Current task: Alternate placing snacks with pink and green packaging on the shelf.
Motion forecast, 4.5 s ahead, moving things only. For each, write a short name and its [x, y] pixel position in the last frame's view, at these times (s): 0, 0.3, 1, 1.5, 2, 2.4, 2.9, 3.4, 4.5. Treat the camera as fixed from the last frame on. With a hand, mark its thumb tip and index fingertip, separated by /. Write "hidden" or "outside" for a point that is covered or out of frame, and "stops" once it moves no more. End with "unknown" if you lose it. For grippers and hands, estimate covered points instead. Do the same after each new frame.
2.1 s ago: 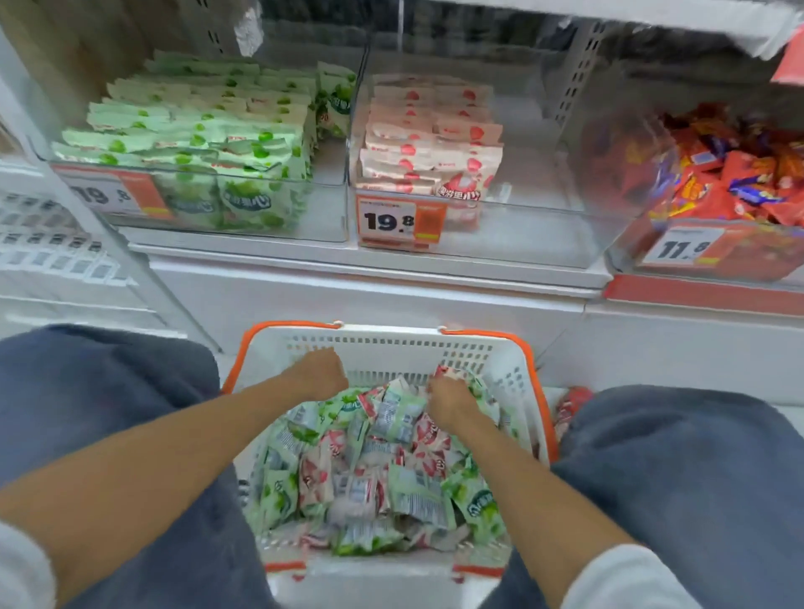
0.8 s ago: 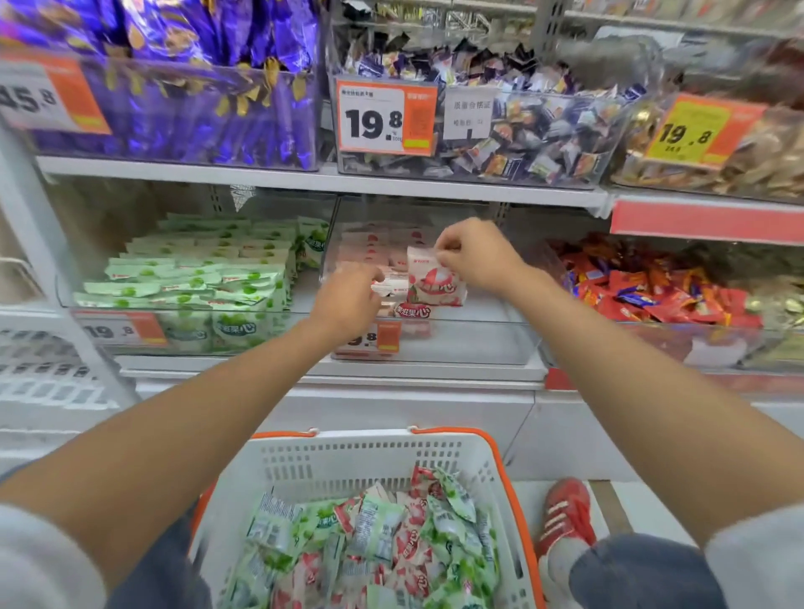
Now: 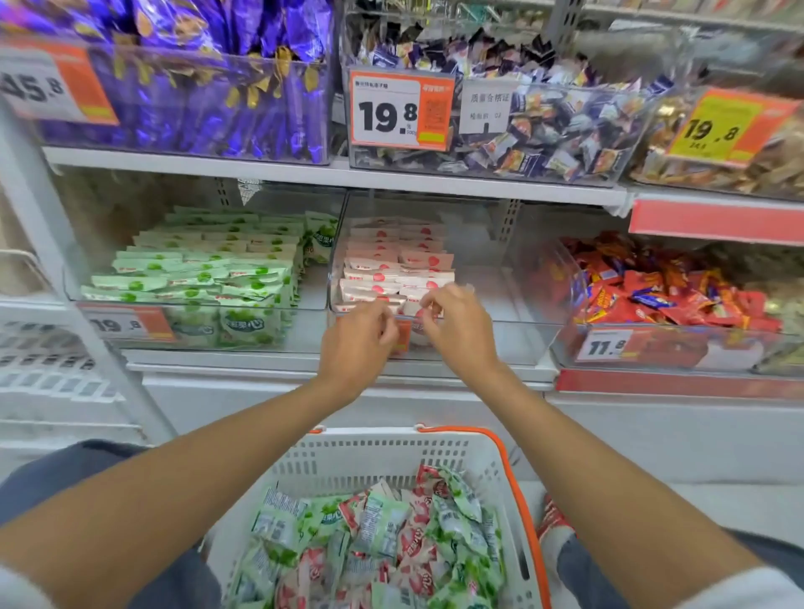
green snack packet: [381, 521] [381, 521] [362, 491] [335, 417] [294, 330] [272, 321] [305, 230] [321, 236] [326, 251]
left hand: [388, 319]/[391, 329] [332, 456]/[332, 472] [349, 508]/[348, 480] [331, 404]/[339, 411] [302, 364]/[297, 348] [269, 347]/[257, 321] [252, 241]/[262, 231] [288, 241]/[277, 222] [287, 241]/[276, 222]
right hand: [429, 311]/[425, 309] [411, 459]/[404, 462] [368, 493]/[374, 493] [347, 405]/[347, 402] [315, 334]/[324, 320] [280, 325]/[277, 310] [321, 232]/[317, 223] [322, 234]/[325, 221] [319, 244]/[322, 230]

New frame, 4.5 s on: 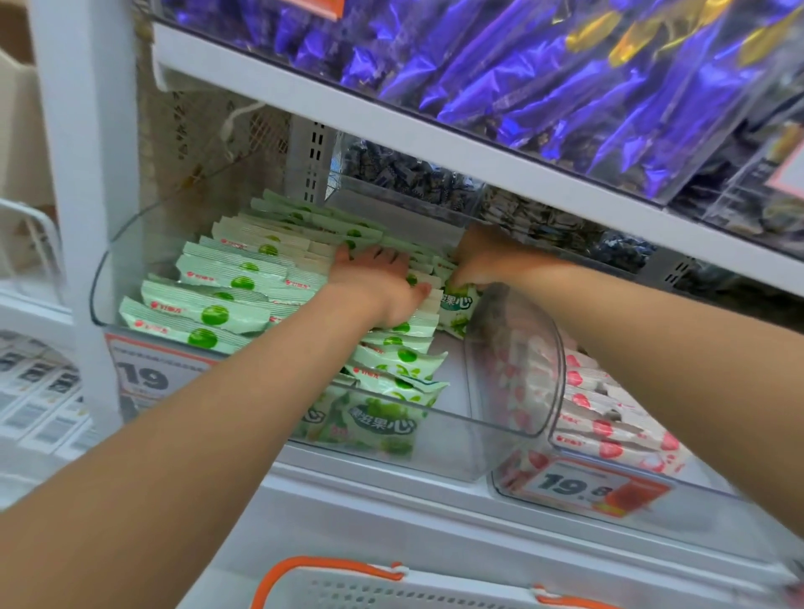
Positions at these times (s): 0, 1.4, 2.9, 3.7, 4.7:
green snack packet: hidden outside [471, 264] [454, 296] [451, 307]
left hand: [427, 280]/[404, 246] outside [425, 290]/[398, 258] [421, 290]/[392, 261] [423, 290]/[394, 264]
right hand: [452, 291]/[465, 274] outside [494, 263]/[488, 239] [473, 289]/[452, 263] [463, 285]/[464, 277]

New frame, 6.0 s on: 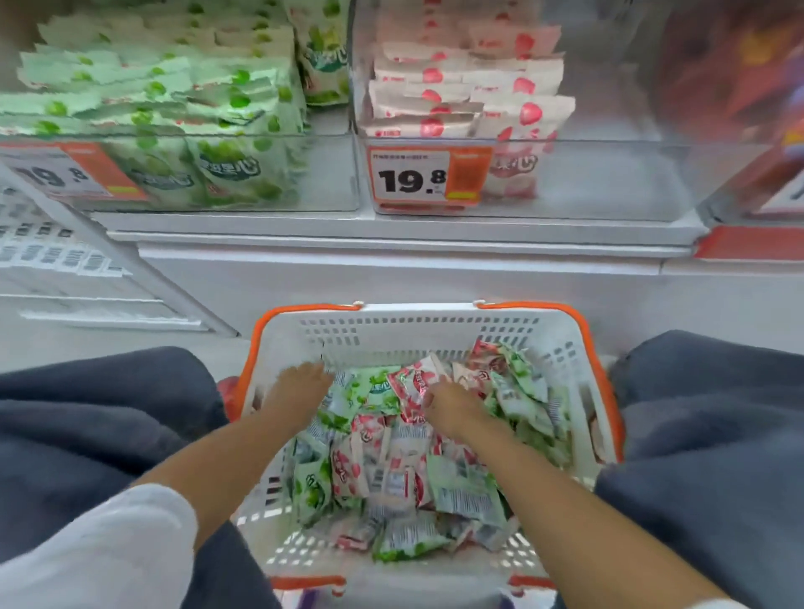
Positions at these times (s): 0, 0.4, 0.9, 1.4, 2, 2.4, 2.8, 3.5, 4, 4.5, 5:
green snack packet: [329, 399] [336, 404] [342, 290] [287, 153] outside [324, 14] [335, 55] [339, 65] [322, 59] stops
left hand: [301, 396]/[328, 372] [346, 383]/[348, 374] [347, 225]/[298, 271] [292, 205]/[253, 193] [269, 45]/[262, 27] [270, 46]/[251, 20] [268, 45]/[252, 20] [268, 42]/[252, 20] [227, 69]/[226, 63] [327, 376]/[322, 376] [297, 417]/[310, 414]
right hand: [434, 411]/[433, 416] [420, 396]/[409, 375] [354, 298]/[352, 292] [276, 141]/[247, 29] outside outside [324, 29]/[308, 7] [337, 29]/[326, 12] [289, 69]/[278, 62] [443, 389]/[434, 388] [419, 412]/[412, 416]

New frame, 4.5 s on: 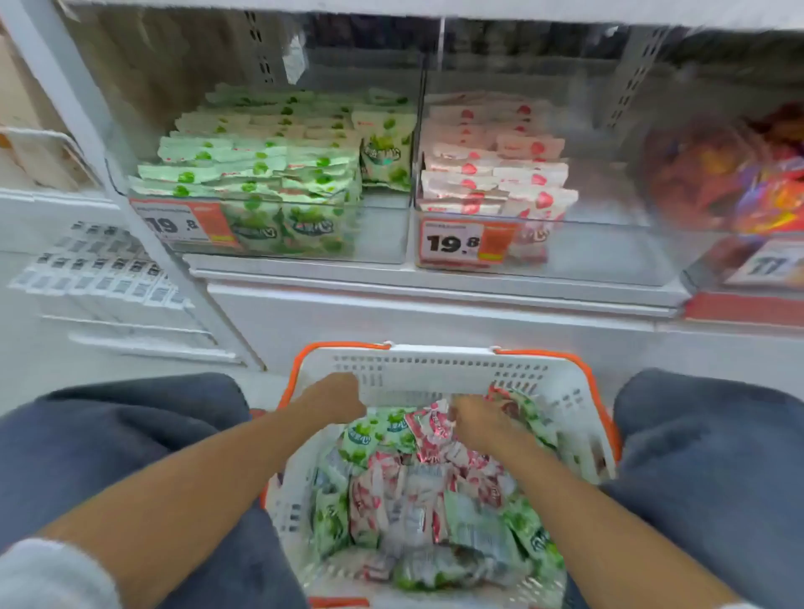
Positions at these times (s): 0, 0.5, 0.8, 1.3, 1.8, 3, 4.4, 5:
green snack packet: [332, 475] [336, 475] [366, 427] [398, 342] [402, 326] [375, 100] [384, 150] [383, 153]
left hand: [357, 408]/[352, 408] [321, 449]/[332, 448] [359, 412]/[355, 418] [419, 356]/[408, 346] [418, 337]/[411, 329] [348, 156]/[329, 128] [345, 158]/[319, 130] [345, 158]/[320, 128]
right hand: [462, 427]/[453, 426] [436, 451]/[429, 455] [430, 441]/[418, 420] [411, 337]/[412, 339] [399, 294]/[397, 305] [382, 96]/[384, 56] [388, 145]/[377, 126] [381, 141]/[388, 132]

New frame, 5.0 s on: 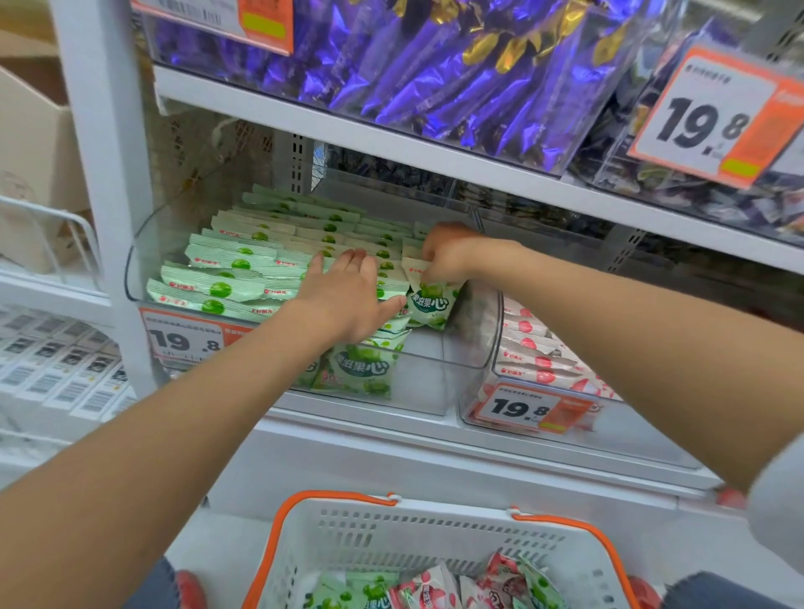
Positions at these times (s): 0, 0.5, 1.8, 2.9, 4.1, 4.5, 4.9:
green snack packet: [328, 593] [328, 593] [328, 593] [401, 569] [436, 265] [432, 296] [433, 319]
left hand: [403, 294]/[371, 254] [405, 293]/[373, 254] [370, 579]/[366, 565] outside/[389, 589] [397, 295]/[376, 274] stops
right hand: [428, 278]/[440, 272] [424, 264]/[434, 266] [466, 591]/[453, 590] outside/[426, 542] [452, 250]/[436, 230] [445, 273]/[431, 271] [412, 325]/[422, 288]

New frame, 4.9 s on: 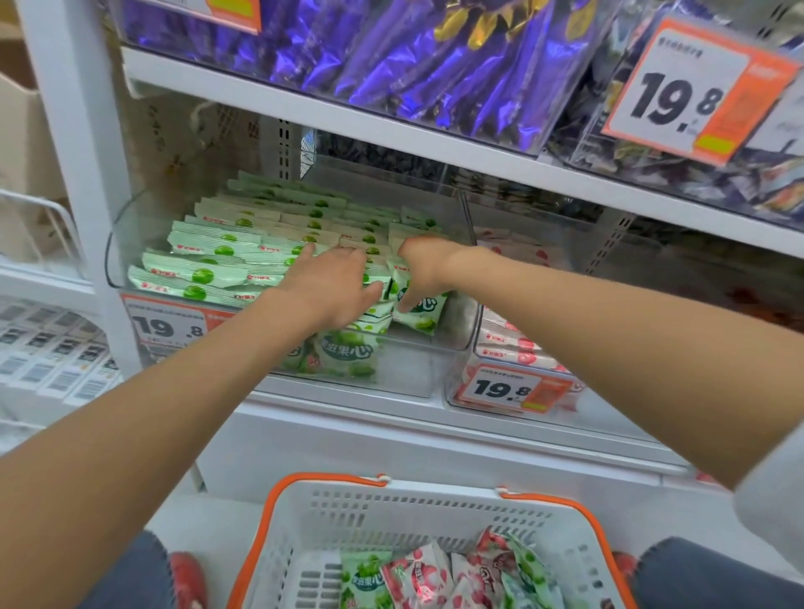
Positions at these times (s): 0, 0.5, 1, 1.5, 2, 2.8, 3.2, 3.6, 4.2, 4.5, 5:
green snack packet: [366, 579] [366, 579] [366, 579] [366, 579] [366, 579] [366, 579] [353, 583] [350, 558] [414, 404] [424, 247] [416, 283]
left hand: [380, 281]/[358, 259] [382, 282]/[360, 255] [389, 272]/[362, 256] [379, 257]/[382, 256] [365, 248]/[374, 253] [350, 547]/[346, 529] [326, 592]/[320, 603] [376, 549]/[355, 572] [414, 450]/[418, 418] [356, 281]/[367, 258] [374, 286]/[357, 277]
right hand: [398, 310]/[408, 273] [425, 279]/[413, 266] [429, 265]/[426, 246] [412, 281]/[411, 245] [411, 286]/[416, 256] [451, 566]/[440, 567] outside/[374, 605] [387, 582]/[373, 578] [448, 443]/[473, 430] [456, 252]/[466, 245] [427, 270]/[427, 269]

